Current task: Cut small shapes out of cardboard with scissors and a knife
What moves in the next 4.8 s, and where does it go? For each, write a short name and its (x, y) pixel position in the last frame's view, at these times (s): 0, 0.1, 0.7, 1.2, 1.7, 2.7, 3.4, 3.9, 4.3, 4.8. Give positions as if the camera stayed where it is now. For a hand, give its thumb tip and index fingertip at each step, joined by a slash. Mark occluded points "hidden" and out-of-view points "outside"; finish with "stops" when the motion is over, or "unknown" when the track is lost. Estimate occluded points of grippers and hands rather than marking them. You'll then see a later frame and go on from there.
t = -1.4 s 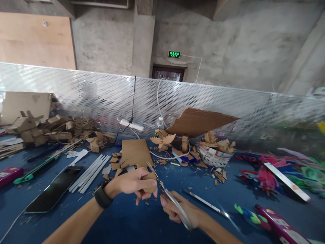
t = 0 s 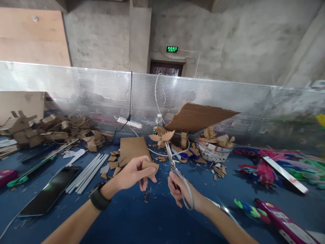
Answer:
silver scissors: (175, 172) (175, 172) (171, 184) (170, 186) stops
left hand: (157, 168)/(150, 170) (156, 166)/(150, 170) (155, 164)/(146, 173) (155, 163)/(148, 170) (156, 164)/(147, 171) (155, 164)/(145, 170) (157, 165)/(151, 172) (157, 167)/(150, 174) (159, 168)/(155, 175) (160, 169)/(151, 177)
right hand: (170, 170)/(172, 188) (168, 175)/(173, 191) (169, 194)/(173, 203) (168, 198)/(169, 204) (168, 196)/(170, 201) (163, 195)/(167, 200) (165, 196)/(167, 199) (164, 195)/(167, 200) (164, 194)/(164, 197) (164, 193)/(165, 199)

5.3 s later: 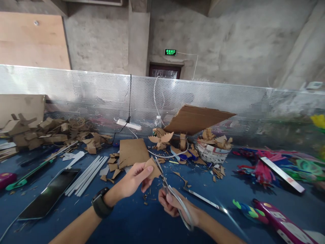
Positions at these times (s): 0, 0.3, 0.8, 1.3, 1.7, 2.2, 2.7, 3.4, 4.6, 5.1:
silver scissors: (168, 187) (170, 184) (181, 176) (180, 180) (177, 180) (180, 170) (175, 180) (179, 181) (168, 185) (168, 188)
small brown cardboard piece: (153, 169) (153, 171) (158, 179) (158, 180) (157, 181) (158, 183) (156, 181) (159, 180) (151, 172) (152, 171)
left hand: (155, 166)/(150, 182) (157, 168)/(157, 172) (162, 179)/(160, 175) (164, 180)/(162, 187) (164, 181)/(159, 187) (164, 180)/(159, 186) (163, 177)/(157, 182) (165, 174)/(157, 173) (155, 165)/(150, 174) (155, 164)/(150, 174)
right hand: (168, 196)/(166, 204) (167, 190)/(166, 200) (168, 178)/(165, 181) (164, 180)/(167, 186) (163, 176)/(165, 184) (168, 167)/(173, 177) (161, 185)/(160, 186) (162, 180)/(171, 189) (164, 190)/(167, 206) (162, 196)/(166, 206)

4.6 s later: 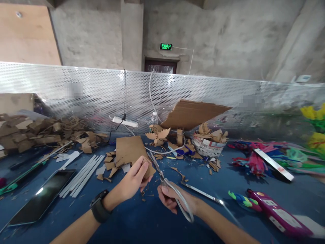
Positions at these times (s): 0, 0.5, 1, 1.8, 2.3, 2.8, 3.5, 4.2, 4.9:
left hand: (151, 162)/(147, 171) (151, 161)/(147, 171) (152, 161)/(148, 171) (153, 162)/(150, 171) (153, 160)/(149, 170) (156, 164)/(153, 174) (156, 164)/(152, 174) (154, 165)/(152, 173) (155, 167)/(153, 176)
right hand: (161, 186)/(165, 201) (159, 193)/(164, 201) (162, 195)/(166, 200) (160, 192)/(165, 199) (157, 189)/(162, 196) (164, 189)/(165, 198) (164, 198)/(163, 197) (155, 192)/(159, 195) (156, 191)/(159, 194)

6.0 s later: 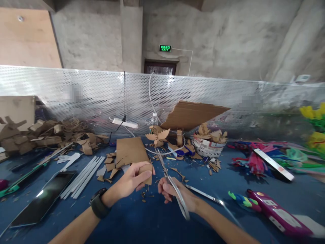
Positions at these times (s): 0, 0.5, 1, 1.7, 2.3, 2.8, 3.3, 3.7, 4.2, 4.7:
silver scissors: (168, 178) (162, 175) (169, 170) (165, 178) (164, 180) (163, 180) stops
small brown cardboard piece: (147, 174) (149, 178) (149, 170) (151, 170) (148, 167) stops
left hand: (154, 170)/(153, 176) (155, 172)/(150, 176) (152, 163)/(148, 172) (157, 166)/(153, 174) (154, 161)/(151, 170) (154, 162)/(151, 171) (153, 162)/(151, 171) (155, 163)/(154, 170) (154, 163)/(151, 170) (154, 163)/(151, 171)
right hand: (162, 183)/(160, 193) (162, 186)/(168, 184) (164, 171)/(170, 184) (166, 185)/(163, 195) (169, 189)/(165, 198) (164, 188)/(166, 198) (158, 186)/(167, 206) (166, 184)/(165, 193) (166, 187)/(165, 196) (163, 187)/(167, 199)

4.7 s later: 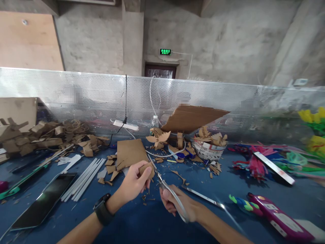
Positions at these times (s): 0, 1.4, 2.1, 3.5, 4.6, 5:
left hand: (155, 165)/(152, 174) (151, 161)/(147, 169) (149, 161)/(144, 171) (152, 162)/(150, 173) (150, 164)/(144, 173) (151, 164)/(145, 174)
right hand: (164, 190)/(168, 202) (164, 188)/(163, 200) (158, 189)/(169, 213) (161, 188)/(168, 211) (164, 189)/(167, 207) (158, 187)/(168, 210)

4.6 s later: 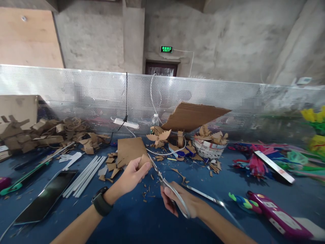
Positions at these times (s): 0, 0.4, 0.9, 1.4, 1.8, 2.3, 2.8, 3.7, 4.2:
left hand: (151, 161)/(145, 171) (151, 162)/(145, 172) (151, 163)/(146, 172) (152, 164)/(149, 171) (154, 165)/(149, 173) (149, 158)/(146, 165) (151, 159)/(150, 164) (151, 161)/(149, 171) (150, 160)/(146, 168)
right hand: (164, 186)/(167, 204) (158, 185)/(168, 206) (165, 184)/(168, 199) (165, 187)/(169, 204) (158, 185)/(167, 204) (166, 178)/(162, 194) (165, 183)/(162, 198) (162, 183)/(167, 203) (157, 182)/(165, 202)

